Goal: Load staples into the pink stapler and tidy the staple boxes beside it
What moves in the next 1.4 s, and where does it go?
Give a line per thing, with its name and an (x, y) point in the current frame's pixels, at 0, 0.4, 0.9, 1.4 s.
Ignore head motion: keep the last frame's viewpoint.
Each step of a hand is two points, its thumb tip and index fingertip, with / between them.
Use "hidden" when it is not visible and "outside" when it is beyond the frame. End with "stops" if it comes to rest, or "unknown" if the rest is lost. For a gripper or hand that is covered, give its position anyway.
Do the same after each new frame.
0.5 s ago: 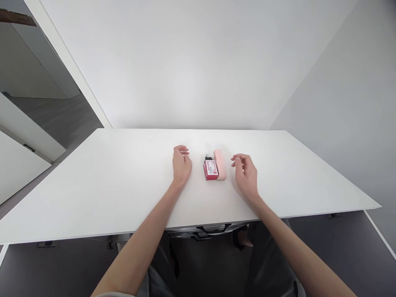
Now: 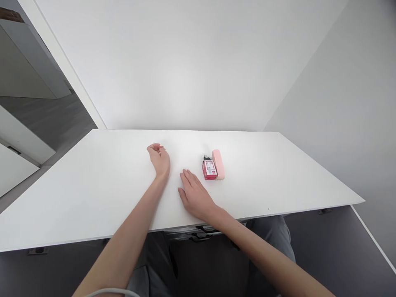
pink stapler: (218, 164) (218, 164) (229, 163) (261, 159)
red staple box with white label: (210, 169) (210, 169) (220, 168) (254, 164)
small black and white staple box: (207, 158) (207, 158) (215, 157) (245, 154)
right hand: (181, 189)/(180, 174) (176, 162)/(185, 153) (191, 161)/(198, 151) (226, 156)/(228, 147)

